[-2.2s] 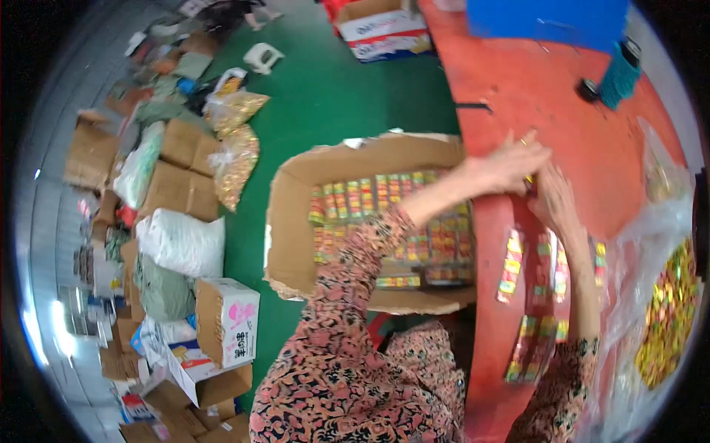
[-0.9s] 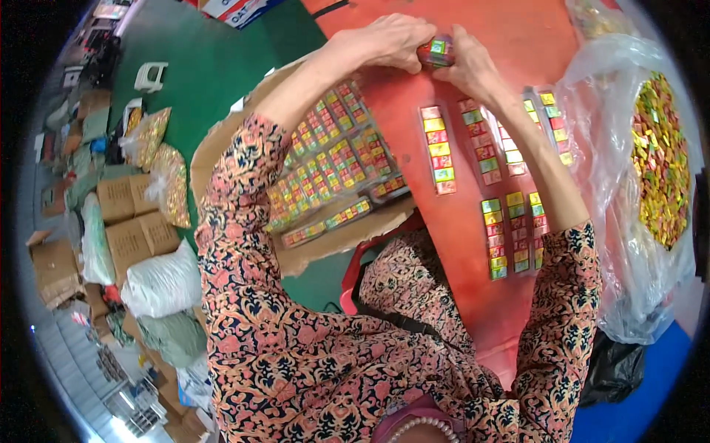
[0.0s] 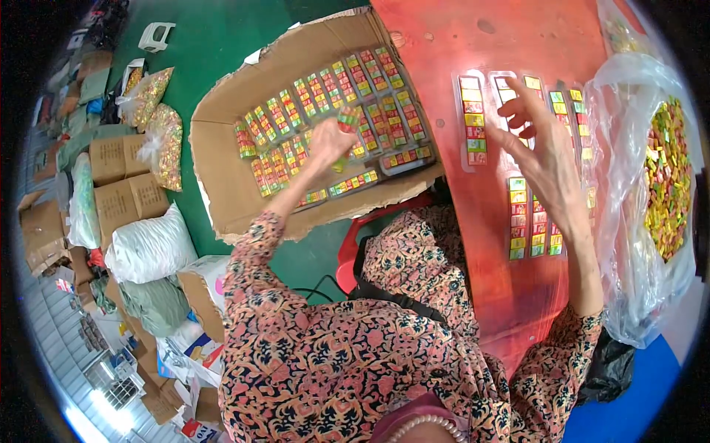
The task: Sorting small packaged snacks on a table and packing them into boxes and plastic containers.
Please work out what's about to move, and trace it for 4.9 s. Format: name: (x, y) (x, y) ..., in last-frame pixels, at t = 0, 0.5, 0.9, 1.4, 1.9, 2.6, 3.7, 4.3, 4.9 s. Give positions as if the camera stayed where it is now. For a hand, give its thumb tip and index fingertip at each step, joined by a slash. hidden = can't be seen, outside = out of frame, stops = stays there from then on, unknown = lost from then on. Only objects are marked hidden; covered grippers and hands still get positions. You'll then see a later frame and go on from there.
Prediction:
stack of colorful candy strips: (346, 131) (374, 129) (371, 131) (381, 129) (401, 134) (361, 146) (379, 129) (368, 127) (379, 132)
left hand: (354, 135)/(342, 135) (380, 128)/(372, 134) (383, 126)/(375, 118) (373, 118)/(378, 119) (391, 113)/(387, 112) (363, 130)/(367, 127) (369, 121)/(373, 114) (367, 126)/(369, 113) (372, 129)/(371, 116)
right hand: (497, 125)/(512, 78) (507, 153)/(512, 117) (509, 159)/(511, 130) (366, 157)/(373, 161) (398, 134)/(390, 129) (374, 155)/(372, 152) (379, 148)/(378, 142) (363, 139)/(365, 145) (358, 154)/(365, 158)

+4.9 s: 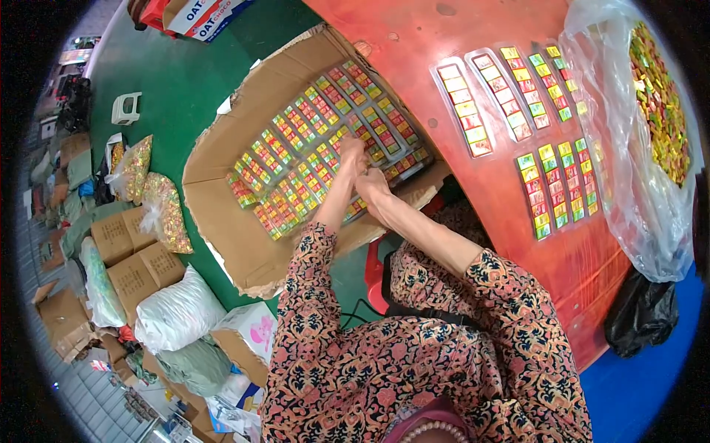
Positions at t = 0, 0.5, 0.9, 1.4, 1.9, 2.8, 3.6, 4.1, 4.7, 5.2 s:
clear strip of colorful candies: (465, 109) (465, 109) (447, 95) (421, 85) (455, 73) (440, 64) (470, 62) (456, 56) (491, 58) (476, 60)
clear strip of colorful candies: (535, 196) (535, 196) (535, 196) (535, 196) (535, 196) (529, 174) (543, 203) stops
left hand: (357, 146)/(352, 133) (349, 142)/(348, 132) (355, 104)/(353, 92) (438, 98)/(434, 88) (474, 86)/(461, 70) (461, 74)/(441, 54) (486, 71)/(477, 61) (481, 68)/(472, 59) (517, 76)/(508, 68) (499, 77)/(493, 30)
right hand: (351, 176)/(359, 177) (355, 199)/(351, 186) (456, 145)/(472, 116) (463, 124)/(475, 101) (483, 120)/(501, 92) (484, 104)/(501, 79) (504, 101)/(523, 82) (497, 96)/(512, 74) (528, 94)/(543, 78) (513, 99)/(533, 77)

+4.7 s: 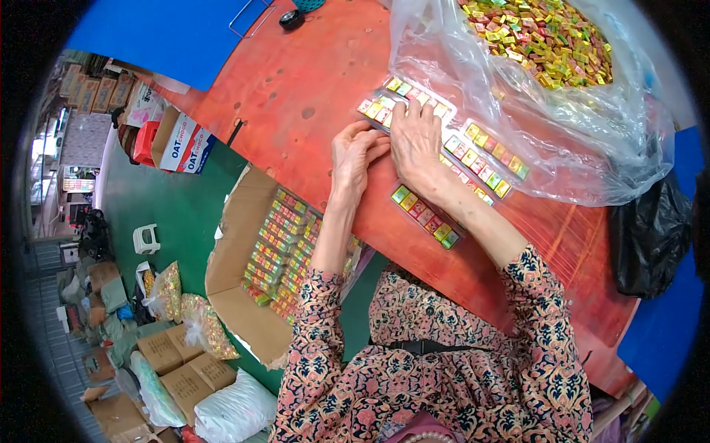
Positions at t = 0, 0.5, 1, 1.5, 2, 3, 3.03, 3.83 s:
clear strip of colorful candies: (380, 115) (370, 124) (404, 127) (400, 129) (400, 141) (386, 127) (385, 128) (385, 137)
clear strip of colorful candies: (388, 102) (388, 102) (388, 102) (403, 145) hidden hidden hidden hidden
clear strip of colorful candies: (418, 97) (418, 97) (418, 97) (418, 97) (389, 107) hidden hidden hidden
left hand: (375, 129)/(375, 124) (360, 141)/(336, 111) (370, 140)/(394, 110) (371, 153)/(382, 121) (371, 161)/(383, 126) (357, 142)/(368, 114) (356, 140)/(368, 113) (372, 169)/(365, 128)
right hand: (401, 133)/(405, 110) (391, 146)/(394, 117) (451, 109)/(454, 99) (451, 90)/(445, 80) (405, 104)/(402, 97) (397, 99)/(392, 99) (398, 94)/(393, 96) (414, 146)/(403, 121)

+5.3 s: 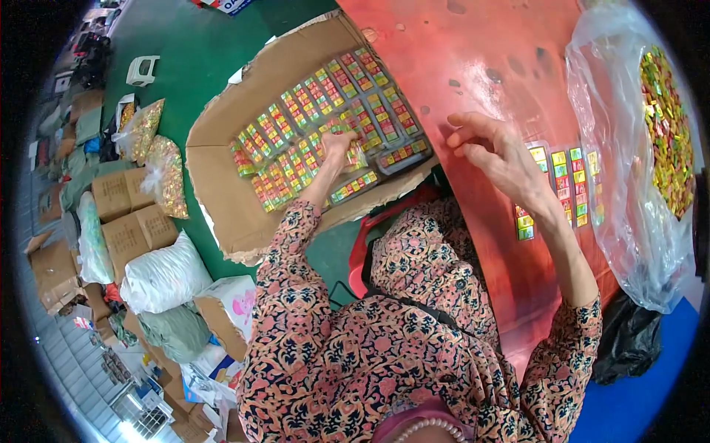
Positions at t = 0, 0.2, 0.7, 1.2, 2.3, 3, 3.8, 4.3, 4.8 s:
clear strip of colorful candies: (349, 148) (355, 141) (355, 135) (358, 136) (351, 131) (355, 134) (354, 132) (348, 132) hidden
clear strip of colorful candies: (596, 187) (596, 187) (596, 187) (596, 187) (596, 187) (596, 187) (596, 187) (596, 187) (597, 172)
left hand: (357, 132)/(349, 141) (363, 126)/(358, 133) (346, 108)/(352, 114) (353, 115)/(351, 120) (372, 135)/(339, 118) (370, 157)/(348, 115) (368, 152)/(341, 111) (370, 150)/(346, 114) (361, 122)/(345, 93)

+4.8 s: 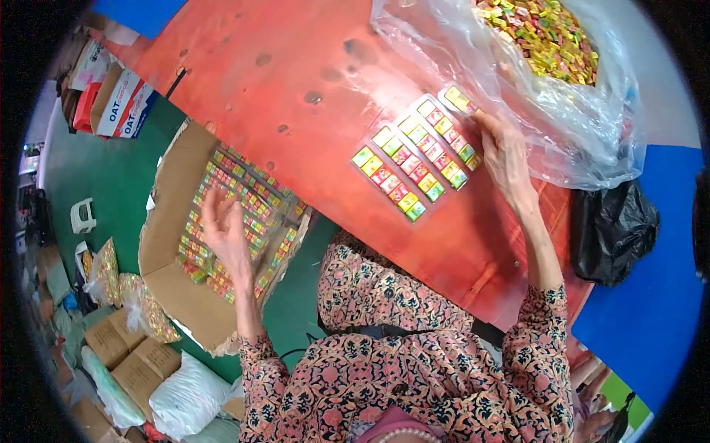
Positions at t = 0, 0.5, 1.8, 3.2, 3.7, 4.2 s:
clear strip of colorful candies: (464, 107) (474, 107) (456, 127) (433, 133) (438, 130) (423, 145)
large clear plastic bag of candies: (532, 61) (518, 52) (523, 31) (526, 47) stops
left hand: (237, 204)/(216, 187) (361, 128)/(362, 108) (427, 39)/(429, 37) (411, 97)/(407, 94) (417, 94)/(416, 91) (397, 114)/(392, 103)
right hand: (485, 129)/(475, 116) (502, 128)/(500, 110) (508, 111)/(506, 91) (461, 126)/(460, 129) (476, 139)/(472, 136) (470, 154)/(469, 148)

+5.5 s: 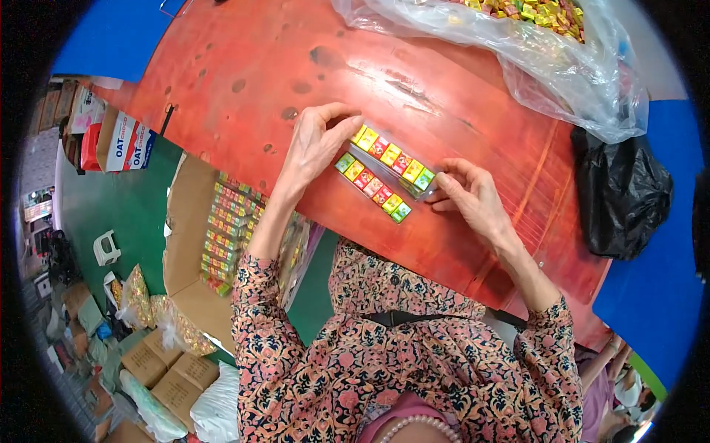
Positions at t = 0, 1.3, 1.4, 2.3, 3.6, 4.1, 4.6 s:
clear strip of colorful candies: (393, 157) (393, 172) (386, 164) (255, 238) (276, 222) (272, 221) (270, 210)
left hand: (358, 120)/(356, 118) (347, 184)/(359, 160) (339, 186)/(346, 163) (265, 248)/(257, 253) (278, 219)/(281, 223) (272, 221)/(276, 224) (273, 202)/(250, 194)
right hand: (440, 173)/(434, 170) (407, 195)/(380, 137) (399, 191)/(366, 134) (351, 195)/(328, 156) (352, 194)/(333, 161) stops

